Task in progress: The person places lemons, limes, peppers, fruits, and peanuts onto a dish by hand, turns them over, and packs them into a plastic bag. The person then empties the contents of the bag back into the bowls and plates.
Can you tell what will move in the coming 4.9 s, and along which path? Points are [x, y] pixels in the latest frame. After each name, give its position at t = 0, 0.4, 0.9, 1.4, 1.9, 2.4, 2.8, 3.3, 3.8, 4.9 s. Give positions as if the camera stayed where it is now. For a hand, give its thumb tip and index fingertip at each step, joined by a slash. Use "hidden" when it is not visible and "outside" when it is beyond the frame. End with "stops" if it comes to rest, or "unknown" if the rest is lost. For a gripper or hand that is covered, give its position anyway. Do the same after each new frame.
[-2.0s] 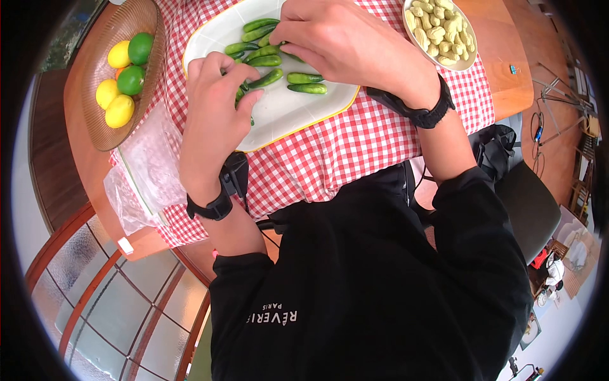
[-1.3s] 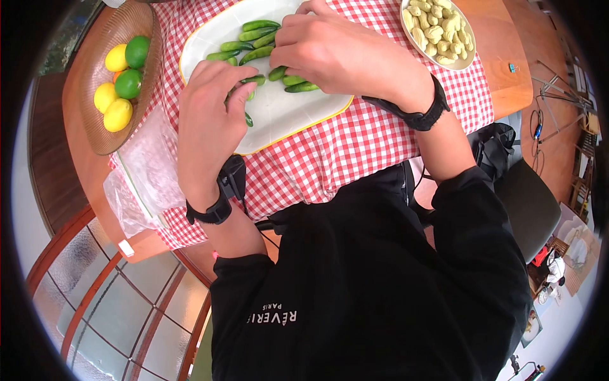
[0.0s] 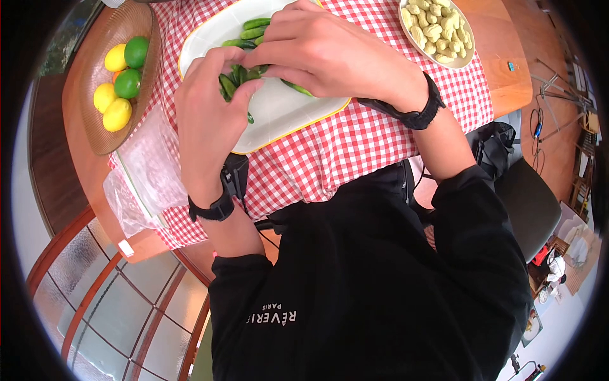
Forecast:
green chili pepper: hidden hidden [272, 54] [281, 79] [269, 88] [255, 64] [246, 56] [255, 64] [279, 65] [247, 48]
left hand: [251, 78]/[242, 58] [251, 80]/[246, 60] [235, 76]/[237, 59] [250, 85]/[250, 73] [250, 80]/[245, 74] [249, 71]/[242, 57] [236, 62]/[227, 49] [247, 78]/[238, 62] [251, 91]/[254, 76] [236, 68]/[238, 38]
right hand: [268, 72]/[252, 63] [283, 67]/[271, 57] [299, 54]/[292, 47] [294, 65]/[293, 60] [290, 77]/[293, 73] [287, 58]/[282, 50] [274, 52]/[261, 40] [278, 59]/[267, 47] [299, 60]/[299, 55] [285, 53]/[276, 39]

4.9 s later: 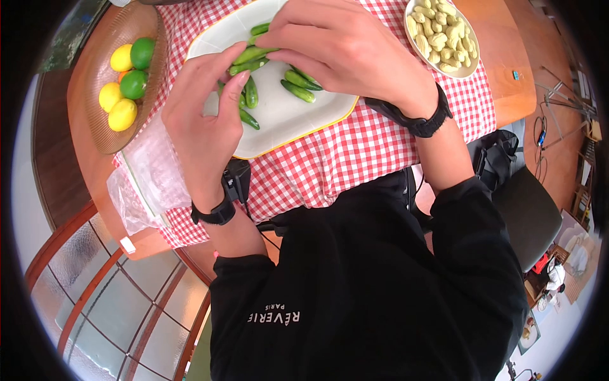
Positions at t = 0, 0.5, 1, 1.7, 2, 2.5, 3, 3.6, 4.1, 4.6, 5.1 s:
green chili pepper: [252, 54] [267, 58] [259, 52] [300, 23] [236, 104] [164, 185] [166, 180] stops
green chili pepper: [247, 118] [247, 118] [247, 118] [247, 118] [247, 118] [247, 118] [247, 118] [262, 95] [269, 92] [259, 87] [260, 92]
clear zip plastic bag: [155, 168] [155, 168] [155, 168] [155, 168] [155, 170] [148, 184] [160, 172] stops
left hand: [241, 75]/[243, 46] [248, 74]/[242, 52] [238, 79]/[225, 52] [193, 197]/[178, 199] [184, 194]/[178, 196] [170, 217]/[166, 220] [190, 202]/[177, 200] [252, 109]/[256, 94] [255, 102]/[248, 91] [249, 99]/[250, 80] [254, 106]/[249, 88]
right hand: [289, 62]/[280, 48] [276, 61]/[267, 44] [274, 64]/[252, 44] [311, 39]/[300, 29] [239, 139]/[220, 129] [179, 207]/[167, 205] [333, 84]/[326, 69] [300, 87]/[286, 77] [277, 97]/[268, 89] [280, 78]/[270, 72] [284, 80]/[277, 75]

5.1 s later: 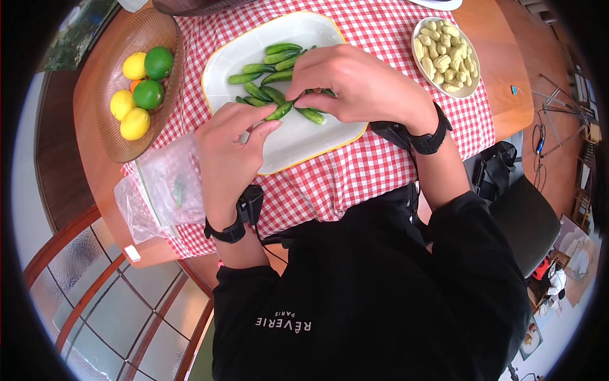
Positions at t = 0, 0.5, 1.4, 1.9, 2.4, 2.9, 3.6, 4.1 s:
green chili pepper: [257, 102] [257, 102] [259, 118] [270, 112] [266, 97] [269, 97] [292, 93] [270, 122]
green chili pepper: hidden [302, 102] [279, 118] [283, 120] stops
green chili pepper: [280, 111] [286, 129] [301, 126] stops
left hand: [273, 124]/[269, 108] [269, 138]/[276, 120] [264, 124]/[265, 106] [279, 125]/[258, 112] [256, 112]/[251, 96] [254, 111]/[250, 110] [268, 138]/[267, 124] [216, 198]/[211, 189]
right hand: [304, 102]/[297, 97] [315, 109]/[310, 101] [293, 122]/[285, 106] [284, 120]/[269, 101] [289, 96]/[277, 81] [288, 96]/[279, 82] [308, 90]/[299, 78] [288, 121]/[300, 110]

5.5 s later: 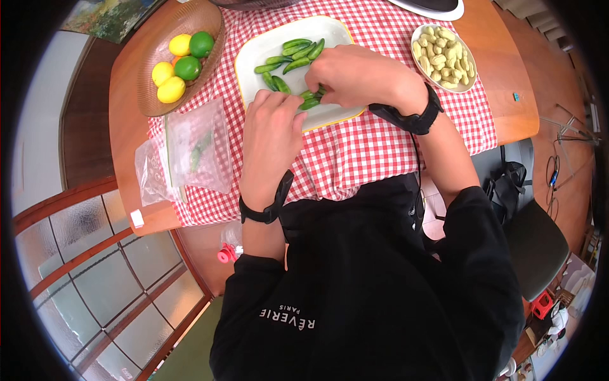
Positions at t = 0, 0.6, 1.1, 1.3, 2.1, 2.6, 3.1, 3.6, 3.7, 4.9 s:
green chili pepper: [306, 95] [295, 94] [300, 102] [298, 104] [287, 94] [296, 87] [299, 91] [231, 124] [207, 137] hidden
clear zip plastic bag: [198, 150] [198, 150] [198, 150] [198, 150] [198, 150] [198, 150] [198, 150] [198, 150] [196, 139] [192, 139]
left hand: [301, 116]/[300, 103] [293, 110]/[291, 95] [291, 112]/[302, 86] [288, 114]/[296, 94] [287, 102]/[283, 87] [289, 97]/[281, 85] [298, 99]/[288, 82] [236, 135]/[234, 121] [222, 156]/[226, 139] [224, 160]/[228, 153]
right hand: [328, 94]/[325, 88] [329, 71]/[323, 63] [328, 74]/[319, 57] [330, 74]/[319, 59] [328, 68]/[324, 61] [312, 92]/[306, 80] [310, 97]/[303, 81] [317, 53]/[317, 40] [315, 55]/[315, 41] [334, 61]/[336, 53]

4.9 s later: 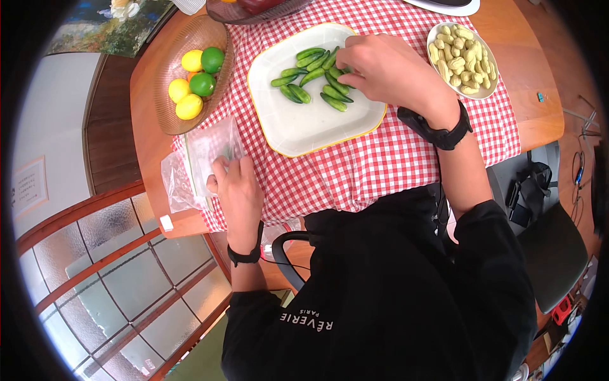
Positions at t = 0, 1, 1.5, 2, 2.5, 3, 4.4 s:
green chili pepper: [299, 93] hidden hidden hidden hidden hidden [282, 91]
green chili pepper: [337, 94] [337, 94] [318, 111] [312, 99] [321, 106] [305, 105] [300, 95]
left hand: [245, 175]/[249, 169] [297, 128]/[301, 108] [304, 115]/[309, 102] [303, 112]/[299, 105] [304, 112]/[299, 99] [299, 114]/[303, 98] [278, 97]/[284, 83]
right hand: [345, 74]/[347, 64] [341, 75]/[339, 72] [333, 99]/[331, 92] [329, 101]/[327, 92] [334, 93]/[334, 88] [329, 102]/[330, 94] [330, 94]/[324, 86]

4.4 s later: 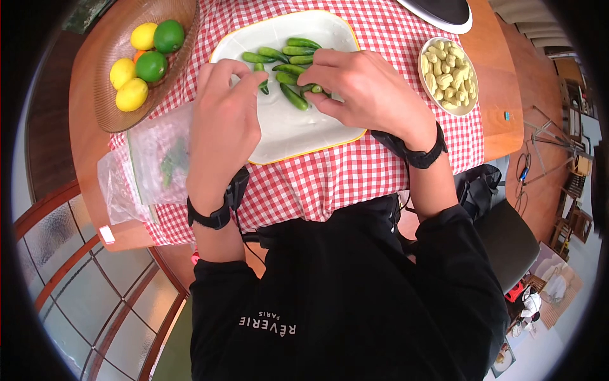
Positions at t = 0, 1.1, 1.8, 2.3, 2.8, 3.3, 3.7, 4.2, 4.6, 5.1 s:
green chili pepper: [262, 84] [265, 90] [273, 78] [291, 82] [284, 79] [279, 77] [277, 79] [276, 77] [278, 82] [272, 78]
green chili pepper: [312, 89] [315, 74] [313, 74] hidden hidden hidden hidden hidden hidden hidden
left hand: [252, 90]/[262, 74] [264, 96]/[265, 83] [262, 85]/[260, 68] [273, 95]/[273, 77] [278, 96]/[270, 73] [269, 92]/[260, 69] [267, 92]/[259, 69] [285, 98]/[271, 69] [278, 99]/[270, 67] [274, 92]/[264, 62]
right hand: [318, 94]/[312, 84] [321, 80]/[314, 67] [313, 82]/[313, 69] [303, 96]/[301, 77] [299, 89]/[296, 71] [294, 87]/[291, 64] [294, 86]/[280, 71] [295, 83]/[281, 63] [297, 85]/[283, 65] [296, 79]/[279, 60]

